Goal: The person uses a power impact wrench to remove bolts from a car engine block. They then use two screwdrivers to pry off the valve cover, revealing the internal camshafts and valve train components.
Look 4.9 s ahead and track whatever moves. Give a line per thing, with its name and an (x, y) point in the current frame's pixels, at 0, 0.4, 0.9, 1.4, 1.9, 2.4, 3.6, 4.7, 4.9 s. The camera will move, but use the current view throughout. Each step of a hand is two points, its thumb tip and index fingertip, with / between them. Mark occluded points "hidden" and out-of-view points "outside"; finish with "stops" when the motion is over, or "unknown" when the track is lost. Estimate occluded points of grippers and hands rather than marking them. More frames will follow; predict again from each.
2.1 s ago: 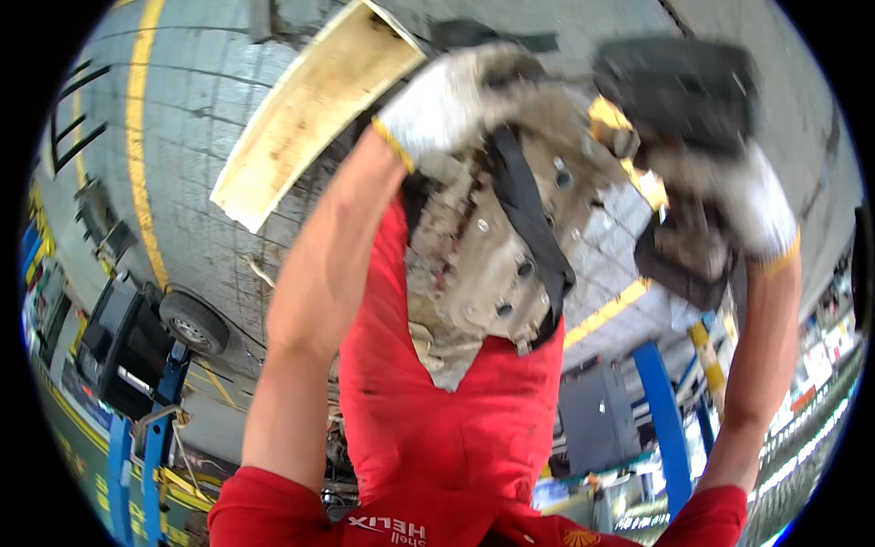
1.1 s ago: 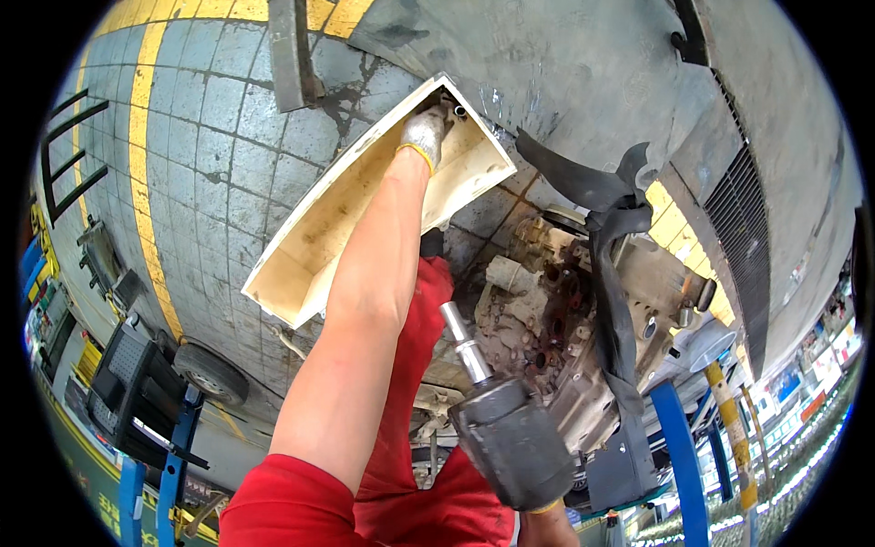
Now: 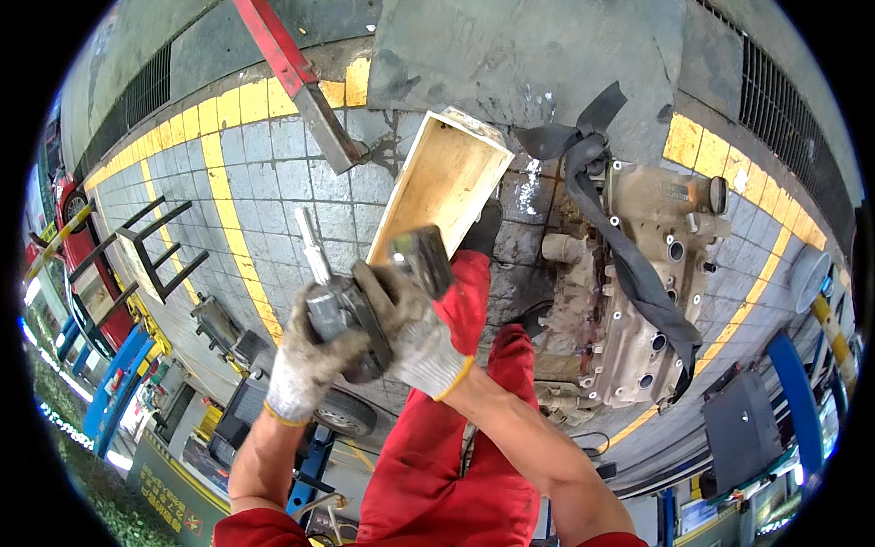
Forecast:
cordless impact wrench: (353, 317) (303, 201) (339, 168) (345, 158) (362, 182) (390, 221) stops
long green-handled screwdriver: hidden hidden hidden (648, 387) (648, 387) (648, 387) (648, 387) (636, 415) (633, 422)
left hand: (361, 337)/(323, 285) (298, 200)/(288, 185) (335, 164)/(321, 153) (346, 140)/(363, 150) (465, 184)/(452, 132) (641, 395)/(679, 390) (607, 347)/(652, 322) (616, 394)/(654, 361) (627, 371)/(666, 342)
right hand: (366, 317)/(360, 264) (366, 319)/(379, 262) (479, 399)/(502, 369) (445, 407)/(469, 386) (483, 421)/(504, 407) (550, 429)/(569, 426) (642, 397)/(636, 397) (624, 393)/(622, 390) (614, 419)/(613, 419)

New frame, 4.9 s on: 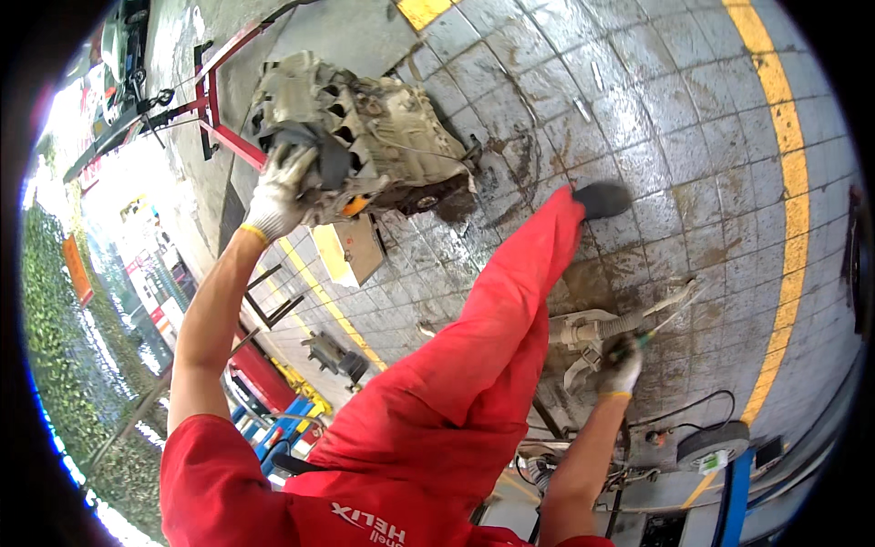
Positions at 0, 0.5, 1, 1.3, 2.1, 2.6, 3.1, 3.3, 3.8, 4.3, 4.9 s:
long green-handled screwdriver: (654, 331) (392, 329) (344, 301) (299, 304) (345, 300) (354, 295) (329, 304) (343, 300) (366, 295) (369, 293) (377, 304)
left hand: (311, 193)/(311, 149) (324, 178)/(341, 154) (328, 152)/(347, 131) (323, 184)/(328, 146) (327, 187)/(331, 157) (324, 181)/(330, 152) (281, 197)/(277, 178) (308, 213)/(297, 189) (321, 229)/(302, 192) (327, 223)/(321, 197) (328, 232)/(327, 217)
right hand: (629, 336)/(629, 336) (413, 382)/(438, 366) (353, 347)/(379, 340) (321, 347)/(336, 335) (361, 352)/(382, 327) (375, 351)/(400, 322) (350, 350)/(375, 330) (355, 352)/(383, 335) (376, 358)/(396, 339) (381, 357)/(396, 346) (376, 383)/(400, 366)

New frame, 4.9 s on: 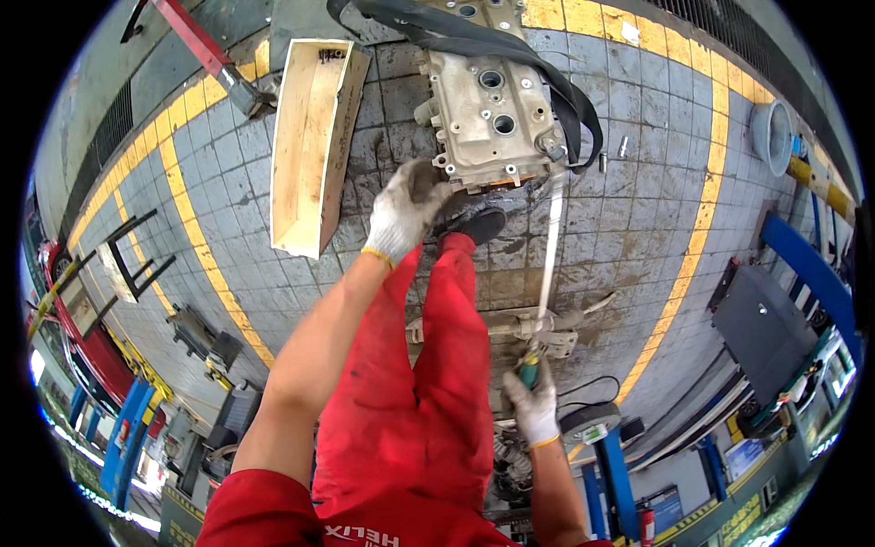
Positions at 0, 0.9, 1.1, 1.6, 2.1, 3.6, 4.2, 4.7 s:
long green-handled screwdriver: (545, 294) (443, 270) (438, 268) (463, 257) (458, 261) (466, 253) stops
left hand: (443, 188)/(425, 164) (450, 255)/(457, 258) (448, 253)/(455, 251) (456, 260)/(453, 240) (463, 256)/(458, 247) (467, 250)/(469, 247) (465, 262)/(461, 246) (471, 255)/(466, 234)
right hand: (504, 379)/(516, 357) (407, 355)/(413, 344) (396, 345)/(401, 341) (417, 336)/(429, 331) (408, 347)/(419, 347) (432, 350)/(442, 340) (439, 344)/(445, 324) (434, 355)/(456, 342)

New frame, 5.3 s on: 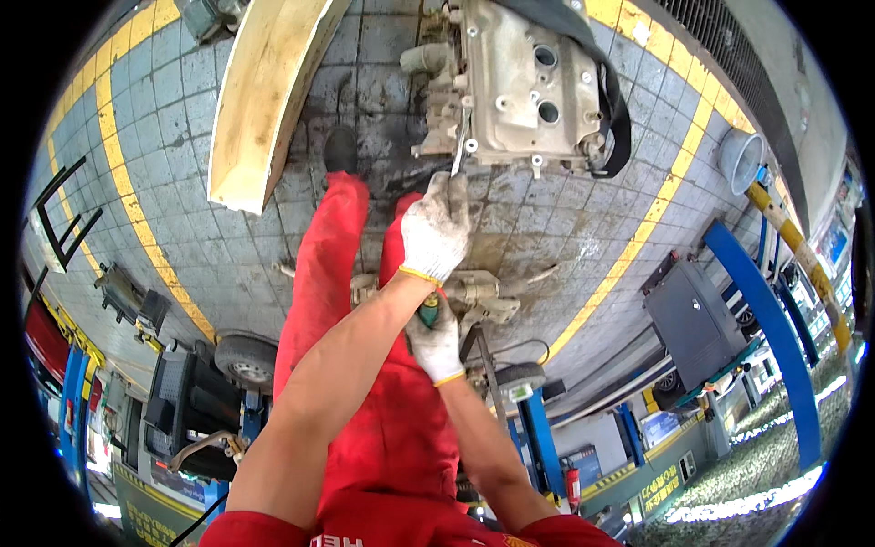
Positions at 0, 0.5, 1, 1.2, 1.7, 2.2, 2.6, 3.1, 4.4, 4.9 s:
long green-handled screwdriver: (446, 226) (476, 283) (527, 287) (509, 301) (508, 285) (520, 291) (508, 281) (515, 277) (518, 286) (530, 291)
left hand: (457, 189)/(453, 180) (482, 254)/(479, 226) (514, 314)/(531, 291) (501, 347)/(504, 329) (488, 323)/(495, 306) (506, 325)/(511, 308) (499, 311)/(499, 301) (505, 306)/(499, 297) (514, 329)/(503, 310) (528, 327)/(521, 315)
right hand: (404, 311)/(413, 298) (445, 369)/(458, 355) (479, 361)/(490, 345) (477, 372)/(494, 342) (629, 161)/(628, 152) (571, 115)/(592, 137) (570, 113)/(587, 122) (572, 110)/(589, 115) stops

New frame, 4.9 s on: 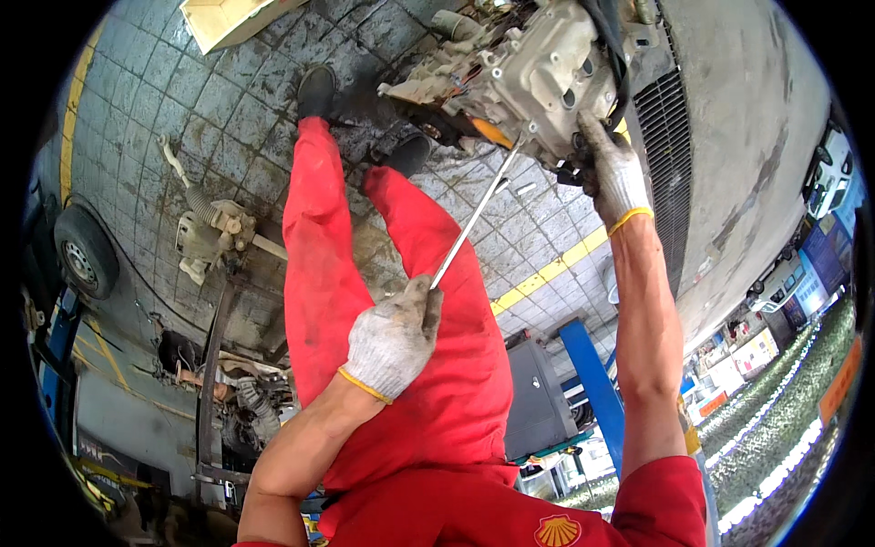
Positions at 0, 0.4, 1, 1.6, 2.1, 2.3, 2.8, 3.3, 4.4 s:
long green-handled screwdriver: (451, 257) (445, 244) (372, 176) (322, 146) (288, 99) (241, 151) (223, 270) (120, 225) hidden
black lifting strap: (611, 41) (611, 41) outside outside outside stops
left hand: (432, 297)/(426, 282) (419, 300)/(422, 291) (370, 222)/(367, 235) (318, 188)/(321, 206) (289, 135)/(292, 144) (250, 177)/(259, 182) (239, 293)/(240, 286) (119, 250)/(149, 236) unknown
right hand: (585, 113)/(583, 130) (577, 120)/(582, 136) (602, 40)/(648, 47) (666, 7)/(693, 22) (566, 24)/(602, 3) (523, 64)/(569, 43) (523, 76)/(561, 46) (179, 115)/(219, 111) unknown

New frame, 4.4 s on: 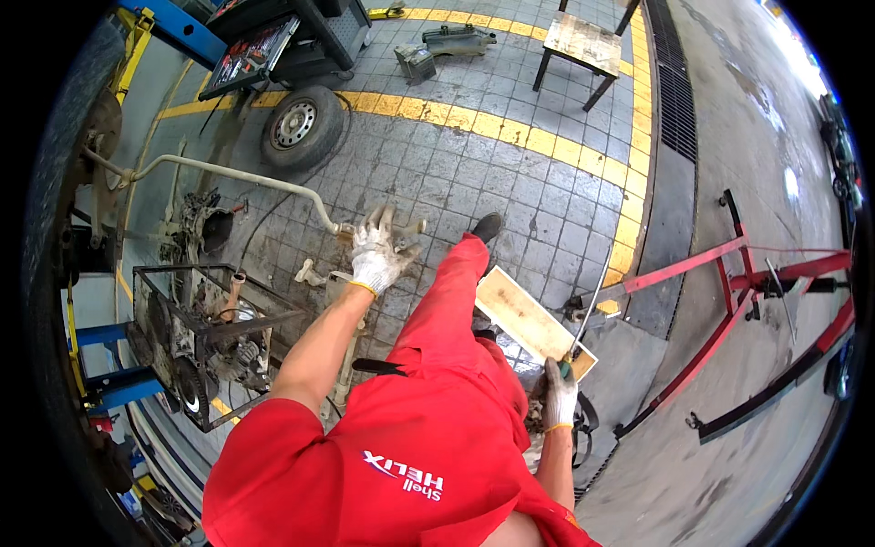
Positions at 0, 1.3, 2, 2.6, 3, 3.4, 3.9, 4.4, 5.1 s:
long green-handled screwdriver: (582, 328) (584, 119) (530, 54) (486, 72) (450, 90) (426, 148) (465, 216) (467, 307) (411, 300)
long black-handled screwdriver: hidden hidden hidden hidden hidden outside (519, 103) (606, 216) (580, 371)
left hand: (415, 249)/(389, 207) (399, 302)/(400, 300) (309, 4)/(304, 15) outside outside outside (492, 77)/(488, 83) (603, 184)/(595, 181) (589, 352)/(584, 341)
right hand: (551, 360)/(550, 370) (587, 135)/(593, 138) (529, 67)/(536, 69) (452, 63)/(455, 69) (427, 91)/(419, 103) (412, 137)/(414, 157) (452, 187)/(448, 198) (456, 263)/(435, 281) (418, 280)/(412, 276)

